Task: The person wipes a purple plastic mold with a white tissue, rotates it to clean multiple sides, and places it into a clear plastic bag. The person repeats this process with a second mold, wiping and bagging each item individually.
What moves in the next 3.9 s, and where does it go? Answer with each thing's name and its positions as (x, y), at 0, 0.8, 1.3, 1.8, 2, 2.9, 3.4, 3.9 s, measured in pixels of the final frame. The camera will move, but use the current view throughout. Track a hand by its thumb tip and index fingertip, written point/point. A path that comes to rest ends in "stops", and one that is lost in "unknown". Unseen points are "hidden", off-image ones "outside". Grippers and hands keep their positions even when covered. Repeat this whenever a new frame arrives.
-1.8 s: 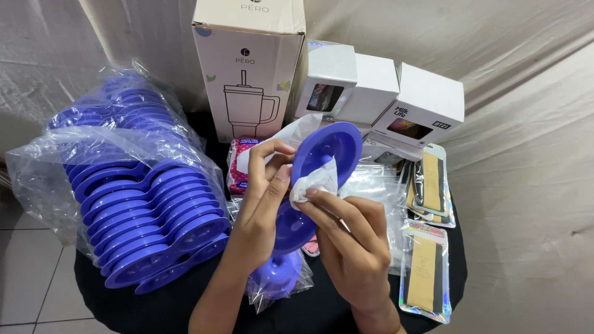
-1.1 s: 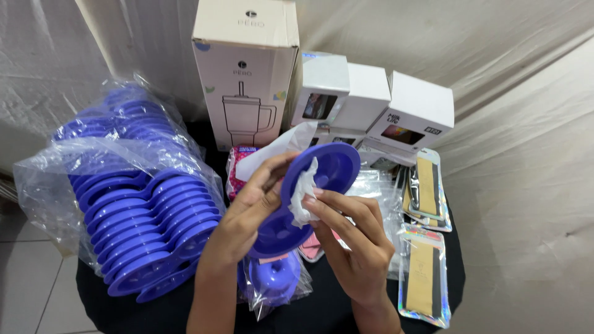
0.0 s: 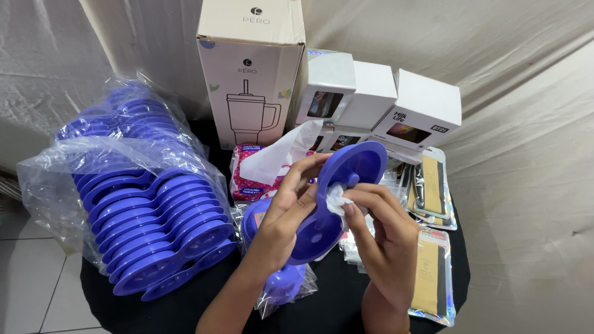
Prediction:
purple double donut mold: (327, 202) (301, 177) (284, 187) (293, 188) (294, 188) (272, 181) (306, 203) (309, 194)
crumpled white tissue: (338, 199) (334, 196) (305, 195) (309, 205) (304, 209) (286, 211) (372, 178) (331, 190)
left hand: (318, 184)/(333, 156) (279, 170)/(272, 128) (269, 174)/(261, 131) (279, 174)/(281, 131) (281, 169)/(280, 131) (246, 164)/(244, 126) (291, 181)/(309, 143) (306, 181)/(317, 144)
right hand: (349, 204)/(341, 199) (344, 215)/(344, 211) (295, 225)/(298, 203) (316, 236)/(312, 219) (294, 234)/(291, 218) (288, 232)/(284, 217) (362, 193)/(373, 184) (326, 198)/(325, 185)

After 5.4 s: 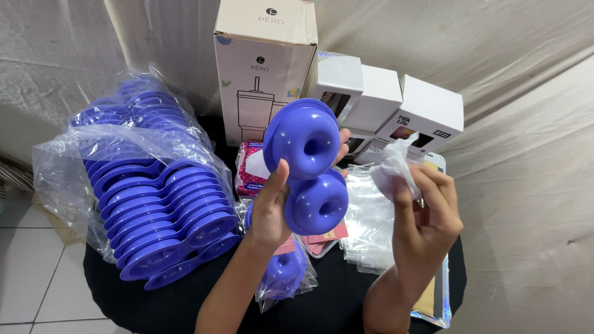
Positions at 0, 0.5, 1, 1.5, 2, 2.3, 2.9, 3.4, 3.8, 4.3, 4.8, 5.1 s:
purple double donut mold: (311, 176) (328, 198) (314, 185) (325, 209) (303, 191) (307, 187) (269, 181) (270, 180) (270, 185) (275, 187) (257, 182) (258, 184)
crumpled white tissue: (394, 169) (380, 149) (312, 206) (376, 156) (325, 196) (309, 213) (334, 187) (325, 203) (320, 190) (335, 187) (337, 205) (314, 200)
left hand: (285, 161)/(333, 134) (306, 187)/(354, 148) (283, 182)/(331, 136) (313, 190)/(354, 163) (280, 169)/(313, 137) (287, 171)/(317, 128) (199, 158)/(242, 128) (199, 197)/(236, 191) (200, 208)/(230, 185) (208, 199)/(246, 182) (178, 191)/(214, 118) (181, 195)/(230, 118)
right hand: (399, 181)/(401, 168) (372, 188)/(380, 158) (316, 225)/(308, 218) (370, 184)/(366, 168) (317, 208)/(334, 197) (307, 231)/(307, 215) (337, 204)/(336, 189) (321, 219)/(322, 205) (322, 215)/(313, 196) (333, 207)/(334, 193) (335, 221)/(327, 220) (318, 221)/(316, 205)

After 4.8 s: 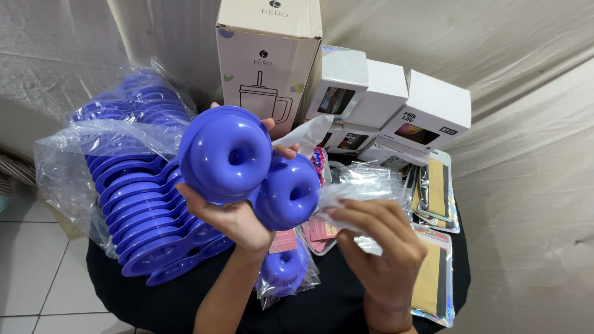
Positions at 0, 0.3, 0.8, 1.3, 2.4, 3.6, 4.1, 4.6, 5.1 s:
purple double donut mold: (260, 178) (261, 180) (271, 189) (267, 191) (276, 186) (307, 190) (323, 204) (329, 203) (324, 202)
crumpled white tissue: (342, 202) (317, 197) (342, 239) (323, 239) (335, 210) (366, 213) (375, 223) (392, 176) (349, 211)
left hand: (179, 187)/(216, 112) (182, 191)/(232, 112) (184, 197)/(243, 121) (176, 197)/(272, 139) (213, 204)/(245, 195) (241, 158)/(323, 145) (270, 159)/(321, 158) (281, 157)/(335, 165) (290, 147)/(333, 155)
right hand: (338, 219)/(330, 217) (321, 219)/(319, 202) (364, 239)/(346, 236) (347, 248)/(326, 242) (332, 225)/(330, 207) (364, 210)/(359, 203) (368, 217)/(379, 207) (392, 181)/(393, 175) (363, 219)/(355, 213)

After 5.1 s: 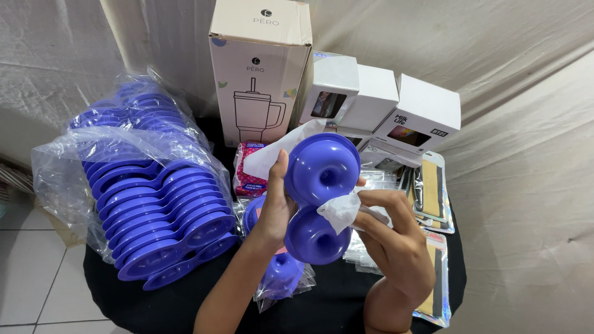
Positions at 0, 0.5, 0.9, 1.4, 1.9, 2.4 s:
purple double donut mold: (317, 204) (317, 205) (326, 202) (311, 177) (285, 187) (277, 182)
crumpled white tissue: (341, 212) (373, 177) (373, 172) (329, 189) (301, 195) (293, 213)
left hand: (283, 151)/(325, 158) (299, 193)/(299, 161) (328, 184)/(346, 164) (306, 169)/(318, 146) (257, 159)/(292, 135) (233, 165)/(267, 140)
right hand: (355, 219)/(347, 214) (373, 185)/(373, 181) (366, 185)/(367, 174) (328, 208)/(323, 198) (310, 214)/(302, 200) (298, 239)/(290, 225)

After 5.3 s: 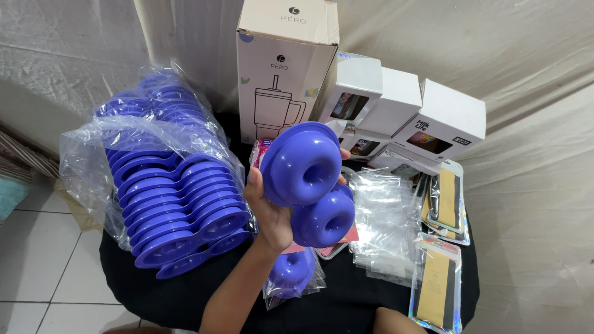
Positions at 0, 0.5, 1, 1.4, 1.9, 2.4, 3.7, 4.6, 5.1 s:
purple double donut mold: (314, 193) (322, 204) (318, 207) (325, 205) (345, 205) (350, 209) (330, 222) (341, 220) (336, 234)
crumpled white tissue: hidden (451, 308) (353, 218) (344, 230) (365, 200) (391, 190) (394, 181) (371, 211) (432, 221)
left hand: (249, 169)/(304, 160) (265, 174)/(312, 161) (270, 177)/(318, 165) (303, 168)/(345, 152) (333, 189)/(362, 169) (340, 189)/(365, 173) (299, 155)/(355, 199) (320, 184)/(373, 171) (305, 158)/(348, 183)

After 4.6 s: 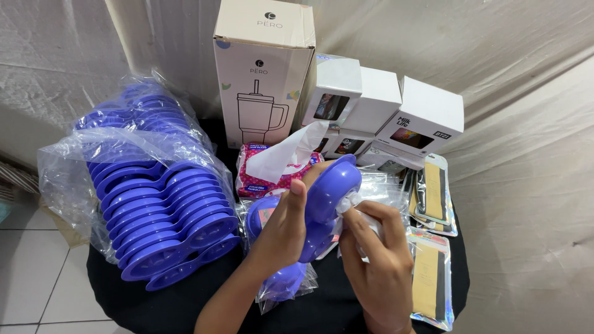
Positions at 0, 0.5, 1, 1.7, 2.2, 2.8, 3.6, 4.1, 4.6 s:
purple double donut mold: (322, 215) (322, 231) (314, 220) (274, 184) (304, 171) (263, 197) (282, 201) (294, 211) (308, 232)
crumpled white tissue: (353, 206) (412, 212) (362, 189) (298, 207) (320, 221) (346, 237) (295, 228) (329, 205) (334, 185)
left hand: (297, 181)/(352, 166) (288, 157)/(332, 180) (277, 152)/(322, 152) (207, 160)/(287, 142) (206, 180)/(230, 124) (185, 185)/(201, 129) (217, 193)/(248, 148) (266, 175)/(304, 151) (325, 192)/(347, 171)
right hand: (352, 224)/(344, 215) (415, 224)/(404, 220) (372, 203)/(364, 185) (283, 259)/(294, 224) (336, 202)/(338, 179) (317, 210)/(327, 220) (296, 247)/(291, 218) (341, 237)/(338, 202) (328, 210)/(322, 199)

